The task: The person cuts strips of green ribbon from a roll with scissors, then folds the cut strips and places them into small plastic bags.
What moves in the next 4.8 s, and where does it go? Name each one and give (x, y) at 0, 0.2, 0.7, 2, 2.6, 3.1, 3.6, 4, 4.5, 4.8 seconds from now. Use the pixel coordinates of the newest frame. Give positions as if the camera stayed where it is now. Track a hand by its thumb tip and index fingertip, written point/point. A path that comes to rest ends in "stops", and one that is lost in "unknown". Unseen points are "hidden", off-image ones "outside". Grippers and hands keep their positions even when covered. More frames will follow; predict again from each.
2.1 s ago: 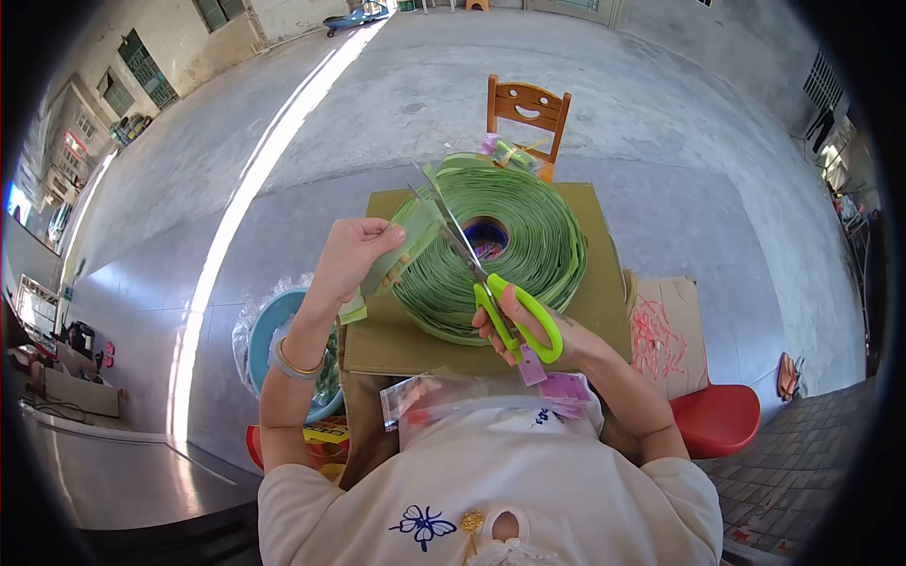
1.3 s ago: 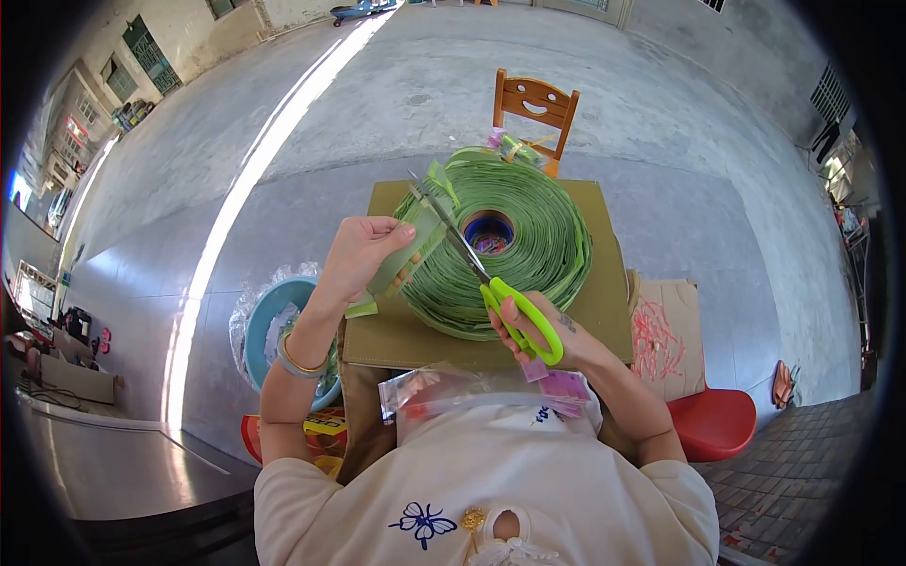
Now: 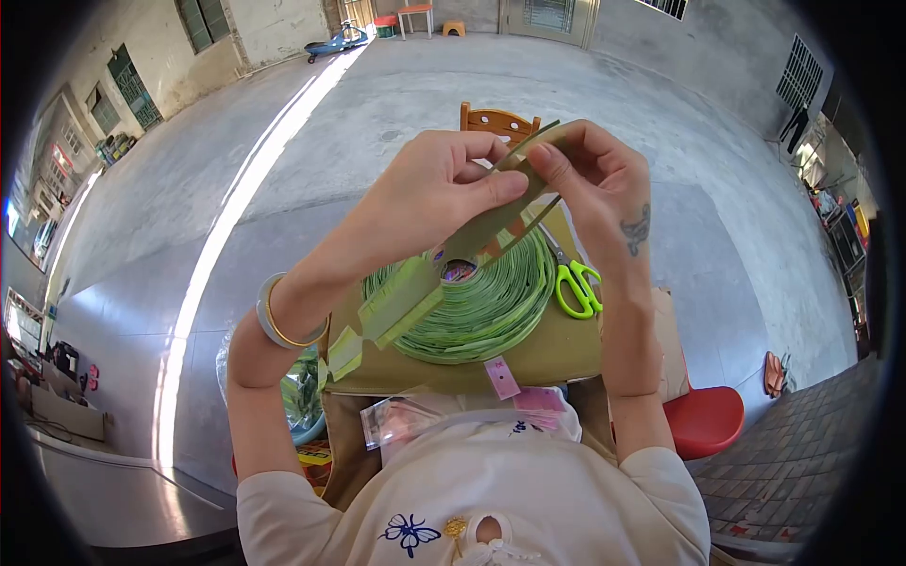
green ribbon strip: (474, 238) (500, 217) (448, 255) (400, 210) (452, 193) (407, 201) (407, 216) (477, 196) (439, 266) (439, 259)
left hand: (528, 189)/(517, 194) (490, 235)/(495, 221) (498, 208)/(499, 194) (430, 148)/(429, 147) (379, 290)/(392, 291) (371, 189)/(376, 186) (407, 144)/(413, 140) (352, 314)/(371, 305) (422, 228)/(436, 210) (432, 194)/(436, 179)
right hand: (537, 147)/(533, 148) (595, 129)/(591, 134) (447, 221)/(427, 208) (476, 147)/(388, 150) (517, 119)/(500, 115) (488, 137)/(443, 144) (398, 165)/(386, 176) (549, 125)/(540, 123) (469, 178)/(425, 188) (468, 189)/(407, 214)

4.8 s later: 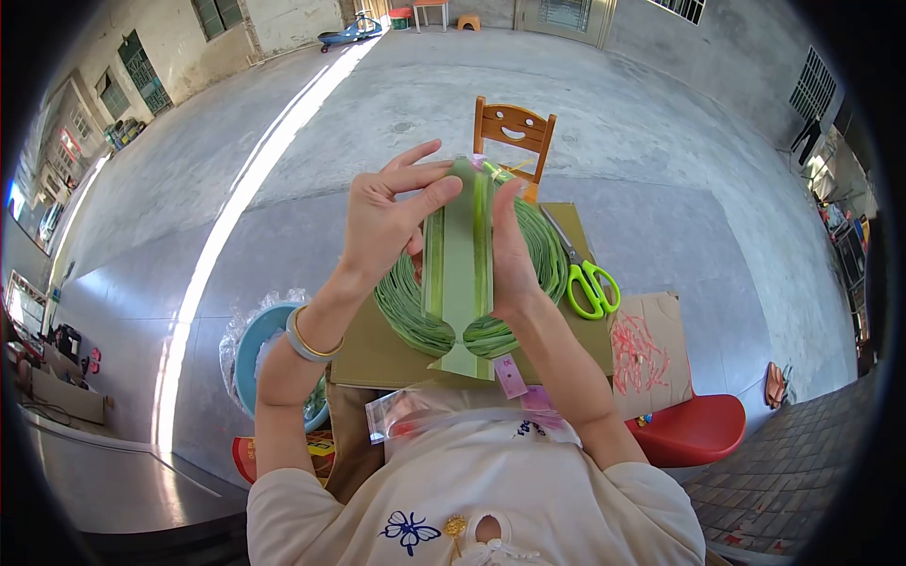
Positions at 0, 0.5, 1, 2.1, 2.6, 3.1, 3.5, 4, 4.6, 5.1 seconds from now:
green ribbon strip: (459, 255) (458, 269) (443, 228) (500, 233) (513, 245) (531, 203) (538, 204) (488, 225) (558, 218) (552, 237)
left hand: (453, 187)/(458, 172) (440, 214)/(455, 193) (424, 177)/(430, 191) (450, 290)/(483, 281) (472, 280)/(478, 277) (484, 263)/(471, 222) (478, 243)/(480, 250) (464, 236)/(456, 190) (432, 399)/(419, 382) (440, 428)/(434, 413)
right hand: (491, 184)/(427, 206) (433, 271)/(415, 278) (467, 245)/(469, 219) (512, 214)/(475, 219) (520, 215)/(477, 220) (525, 197)/(500, 194) (540, 202)/(523, 176) (486, 243)/(468, 243) (559, 224)/(534, 238) unknown

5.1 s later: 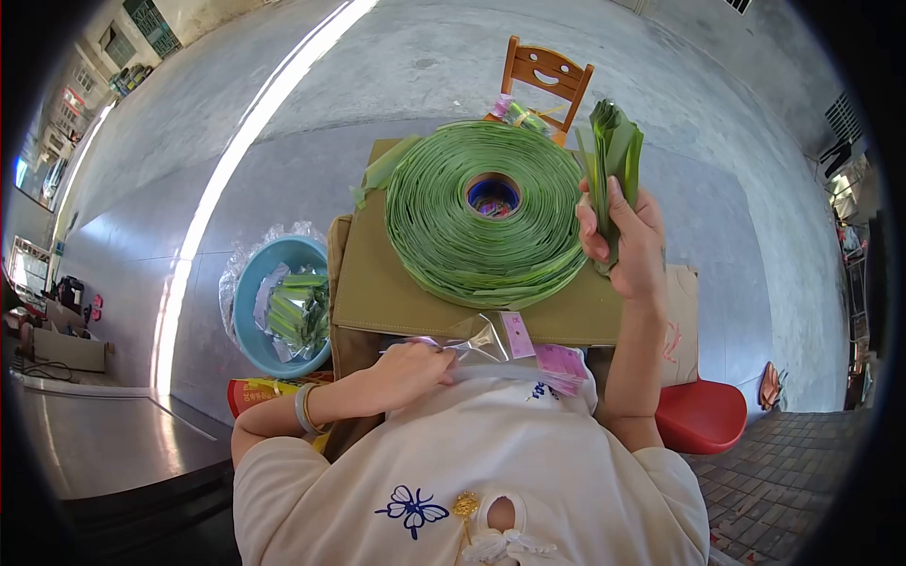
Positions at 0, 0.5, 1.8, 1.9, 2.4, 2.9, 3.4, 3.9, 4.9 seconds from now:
green ribbon strip: (606, 184) (599, 207) (500, 220) (493, 220) (499, 203) (497, 208) (505, 191) (502, 203) (502, 195)
clear plastic bag with pink header: (478, 338) (428, 246) (438, 147) (431, 141) (421, 132) (431, 111) (459, 118) (466, 155) (485, 114)
left hand: (448, 382)/(442, 366) (398, 203)/(408, 212) (435, 157)/(442, 129) (437, 150)/(444, 123) (450, 184)/(479, 139) (461, 201)/(510, 186) (467, 187)/(488, 170) (458, 209)/(503, 188) (474, 202)/(501, 178)

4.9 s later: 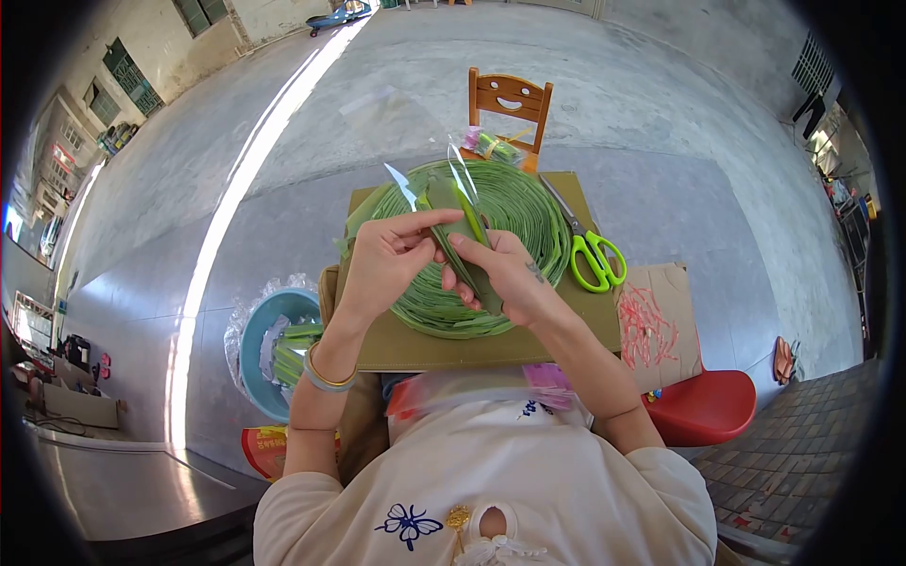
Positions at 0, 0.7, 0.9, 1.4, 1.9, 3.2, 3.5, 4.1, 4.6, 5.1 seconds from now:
green ribbon strip: (457, 233) (446, 225) (454, 223) (449, 222) (447, 233) (423, 235) (431, 236) (434, 251) (434, 251) (446, 280)
clear plastic bag with pink header: (422, 167) (407, 171) (417, 172) (425, 194) (439, 223) (420, 230) (427, 231) (435, 252) (435, 252) (444, 275)
left hand: (434, 244)/(455, 217) (434, 255)/(460, 237) (415, 240)/(445, 220) (447, 257)/(467, 237) (457, 274)/(468, 238) (451, 286)/(431, 239) (447, 282)/(429, 237) (414, 318)/(408, 285) (431, 296)/(443, 288) (445, 326)/(439, 324)
right hand: (452, 236)/(444, 256) (455, 253)/(443, 275) (461, 247)/(449, 269) (475, 246)/(462, 260) (476, 273)/(466, 250) (467, 288)/(469, 279) (473, 293)/(479, 287) (637, 326)/(642, 329) (645, 242)/(642, 241) (471, 326)/(471, 315)

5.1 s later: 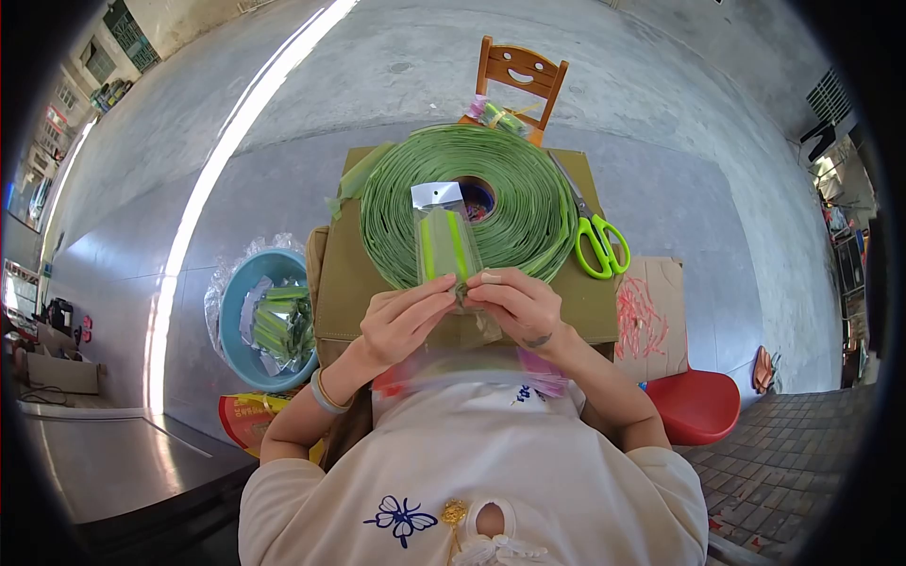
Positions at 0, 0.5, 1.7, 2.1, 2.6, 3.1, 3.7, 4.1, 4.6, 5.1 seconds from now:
green-handled scissors: (587, 219) (587, 219) (587, 219) (587, 219) (587, 219) (586, 220) (605, 221) (632, 195) (623, 188) (616, 190)
green ribbon strip: (446, 250) (453, 272) (450, 272) (450, 255) (252, 310) hidden hidden hidden hidden hidden
clear plastic bag with pink header: (444, 245) (453, 261) (450, 258) (449, 240) (248, 310) hidden hidden hidden hidden hidden
green ribbon strip: hidden hidden hidden hidden hidden (360, 170) (282, 118) (286, 356) (322, 289) (290, 318)
left hand: (445, 301)/(440, 298) (443, 332)/(434, 329) (436, 328)/(430, 335) (443, 322)/(441, 321) (254, 313)/(260, 321) (336, 171)/(327, 155) (73, 135)/(88, 73) (240, 299)/(259, 281) (357, 218)/(351, 200) (284, 321)/(287, 316)
right hand: (474, 302)/(475, 291) (482, 330)/(485, 332) (485, 308)/(492, 306) (467, 311)/(492, 311) (617, 219)/(619, 215) (598, 248)/(607, 232) (613, 244)/(619, 238) (635, 221)/(630, 215) (626, 218)/(620, 209) (618, 220)/(612, 211)

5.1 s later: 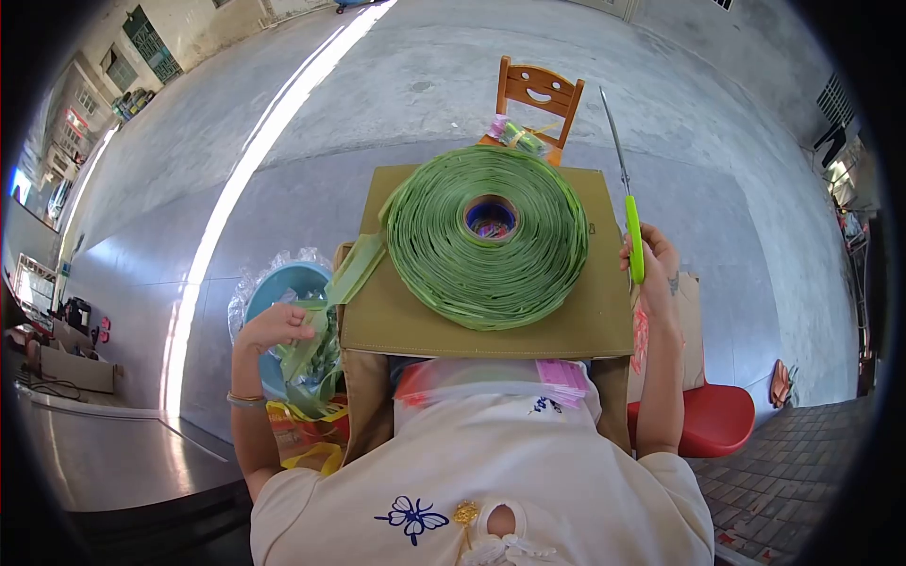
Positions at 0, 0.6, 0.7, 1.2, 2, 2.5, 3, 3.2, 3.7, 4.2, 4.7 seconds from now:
green-handled scissors: (630, 207) (578, 242) (525, 270) (488, 267) (487, 269) (616, 225) (629, 232) stops
green ribbon strip: (317, 328) (341, 200) (329, 165) (389, 229) (392, 230) (203, 296) (550, 168) (606, 137) (520, 203) (490, 172) (589, 163)
left hand: (311, 330)/(313, 327) (344, 196)/(341, 207) (339, 143)/(342, 155) (405, 199)/(410, 208) (408, 202)/(412, 211) (187, 238)/(185, 248) (602, 122)/(579, 130) (592, 165)/(576, 171) (582, 155)/(592, 142) (547, 94)/(529, 80) (383, 226)/(401, 221)
right hand: (633, 236)/(627, 227) (622, 257)/(563, 298) (578, 269)/(511, 324) (509, 274)/(485, 318) (489, 291)/(511, 328) (618, 243)/(628, 244) (628, 123)/(602, 134) (699, 95)/(683, 105) (532, 162)/(514, 164) (489, 131)/(451, 136) (722, 115)/(708, 93)

